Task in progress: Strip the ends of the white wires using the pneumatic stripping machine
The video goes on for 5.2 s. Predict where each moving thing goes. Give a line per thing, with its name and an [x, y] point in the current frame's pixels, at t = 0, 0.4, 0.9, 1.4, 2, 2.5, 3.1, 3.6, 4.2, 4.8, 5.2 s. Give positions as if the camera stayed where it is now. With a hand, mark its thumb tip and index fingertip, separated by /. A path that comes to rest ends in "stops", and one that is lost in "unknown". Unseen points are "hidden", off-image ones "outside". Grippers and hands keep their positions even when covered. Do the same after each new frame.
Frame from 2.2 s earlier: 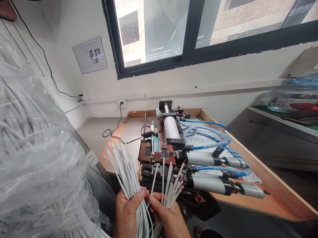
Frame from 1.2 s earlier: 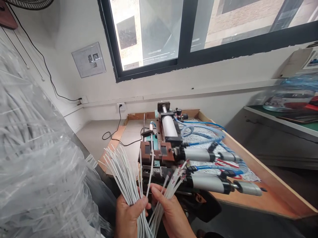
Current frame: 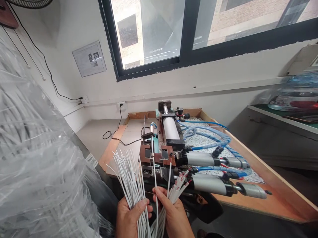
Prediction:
bunch of stripped white wires: [172, 195] [166, 190] [171, 193] [171, 197] [165, 188] [172, 196] [172, 197] [166, 190] [170, 192] [165, 209] [173, 192]
left hand: [147, 198]/[145, 198] [147, 201]/[145, 196] [147, 196]/[144, 195] [146, 196]/[145, 196] [147, 200]/[144, 197] [146, 200]/[143, 196] [145, 199]/[143, 197] [149, 201]/[146, 199] [147, 200]/[143, 198] [148, 203]/[144, 200] [142, 191]/[140, 190]
right hand: [157, 188]/[155, 193] [151, 186]/[148, 193] [156, 186]/[155, 190] [153, 189]/[151, 193] [151, 182]/[148, 190] [156, 191]/[156, 200] [155, 191]/[154, 197] [151, 184]/[149, 192] [156, 190]/[155, 196] [150, 213]/[150, 212] [156, 186]/[155, 190]

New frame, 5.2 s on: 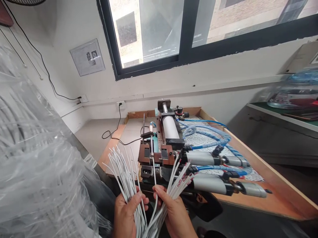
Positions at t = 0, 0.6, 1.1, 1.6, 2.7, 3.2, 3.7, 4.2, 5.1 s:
bundle of unstripped white wires: [128, 185] [134, 187] [131, 187] [129, 189] [131, 188] [131, 187] [134, 192] [128, 189] [126, 202]
bunch of stripped white wires: [172, 192] [171, 192] [171, 190] [171, 196] [173, 190] [173, 187] [170, 196] [169, 191] outside
left hand: [141, 191]/[139, 189] [149, 201]/[147, 198] [144, 196]/[142, 196] [143, 199]/[143, 201] [144, 197]/[143, 198] [147, 196]/[144, 195] [149, 206]/[147, 207] [142, 198]/[141, 200] [139, 209]/[141, 220]
right hand: [156, 186]/[154, 190] [152, 190]/[150, 193] [155, 187]/[155, 195] [154, 193]/[154, 195] [157, 188]/[156, 194] [157, 185]/[159, 194] [155, 191]/[151, 192] [153, 190]/[153, 198] outside

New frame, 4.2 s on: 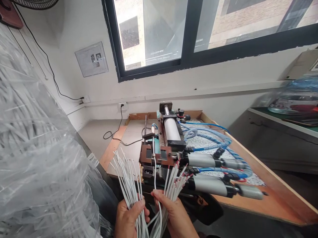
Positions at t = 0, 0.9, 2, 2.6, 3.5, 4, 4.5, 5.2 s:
bundle of unstripped white wires: [130, 189] [129, 201] [122, 187] [124, 188] [132, 198] [131, 194] [131, 196] [130, 184]
bunch of stripped white wires: [171, 192] outside [175, 193] [177, 196] hidden hidden hidden hidden
left hand: [144, 198]/[143, 200] [141, 209]/[143, 220] [135, 192]/[135, 192] [139, 193]/[139, 194] [141, 195]/[142, 195] [139, 194]/[138, 193] [145, 202]/[140, 196] [140, 187]/[140, 185]
right hand: [155, 190]/[155, 199] outside [157, 192]/[157, 201] [160, 199]/[156, 204] unknown

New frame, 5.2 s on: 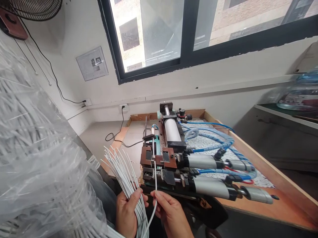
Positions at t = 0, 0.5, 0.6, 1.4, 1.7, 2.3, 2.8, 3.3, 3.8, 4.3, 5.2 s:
bundle of unstripped white wires: [129, 185] [130, 183] [130, 184] [132, 187] [132, 185] [133, 186] [132, 189] [132, 189] [132, 188] [135, 193] [131, 193]
bunch of stripped white wires: [156, 192] [155, 187] [155, 187] [167, 195] [165, 193] [169, 198] [163, 192] [170, 200] [168, 196] [168, 198] [173, 202]
left hand: [139, 188]/[139, 187] [143, 187]/[142, 188] [143, 188]/[142, 188] [145, 196]/[146, 197] [146, 195]/[145, 197] [143, 197]/[145, 195] [145, 200]/[144, 201] [143, 197]/[143, 198] [144, 198]/[143, 200] [147, 206]/[146, 208] [144, 202]/[142, 203]
right hand: [156, 190]/[150, 194] [154, 185]/[151, 192] [154, 185]/[151, 192] [156, 188]/[153, 192] [154, 183]/[153, 190] [154, 187]/[151, 191] [152, 183]/[147, 188] [155, 189]/[155, 196] [153, 185]/[157, 194] [154, 191]/[151, 199] [156, 198]/[162, 214]

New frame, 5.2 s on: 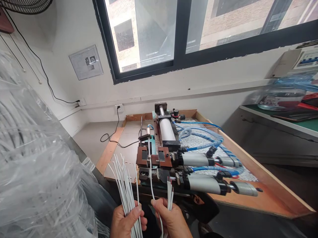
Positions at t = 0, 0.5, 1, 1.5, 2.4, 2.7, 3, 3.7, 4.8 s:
bundle of unstripped white wires: [127, 195] [124, 196] [120, 197] [119, 194] [121, 194] [124, 196] [127, 204] [127, 191] [127, 190]
bunch of stripped white wires: [169, 202] [169, 205] [170, 237] [173, 237] [167, 204] [170, 207] outside hidden hidden
bunch of stripped white wires: hidden hidden hidden hidden hidden hidden hidden [152, 190] [167, 191]
left hand: [141, 204]/[139, 205] [137, 203]/[137, 205] [131, 198]/[133, 195] [129, 197]/[130, 207] [131, 196]/[133, 199] [134, 201]/[133, 198] [138, 207]/[136, 207] [138, 196]/[137, 196] [140, 195]/[138, 196]
right hand: [153, 199]/[159, 215] [152, 201]/[157, 213] outside outside [152, 200]/[150, 208] [154, 202]/[153, 210] [203, 201]/[205, 194] [151, 189]/[148, 192] [152, 185]/[152, 195]

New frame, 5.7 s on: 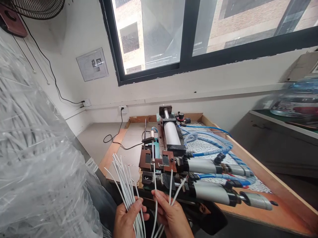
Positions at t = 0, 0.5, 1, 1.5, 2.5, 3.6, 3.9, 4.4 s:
bundle of unstripped white wires: [128, 194] [129, 194] [130, 190] [130, 192] [126, 195] [130, 192] [130, 193] [136, 200]
bunch of stripped white wires: [171, 200] [157, 202] [173, 197] [166, 193] [161, 199] [170, 201] [170, 196] [171, 202]
left hand: [141, 198]/[141, 200] [141, 199]/[140, 197] [139, 194]/[143, 194] [142, 198]/[143, 199] [140, 196]/[139, 196] [138, 195]/[141, 194] [140, 198]/[141, 194] [145, 207]/[148, 210]
right hand: [156, 191]/[152, 193] [143, 214]/[142, 217] [157, 189]/[155, 197] [151, 187]/[147, 192] [146, 197]/[142, 197] [154, 195]/[153, 200] [155, 188]/[154, 193] [155, 196]/[152, 200]

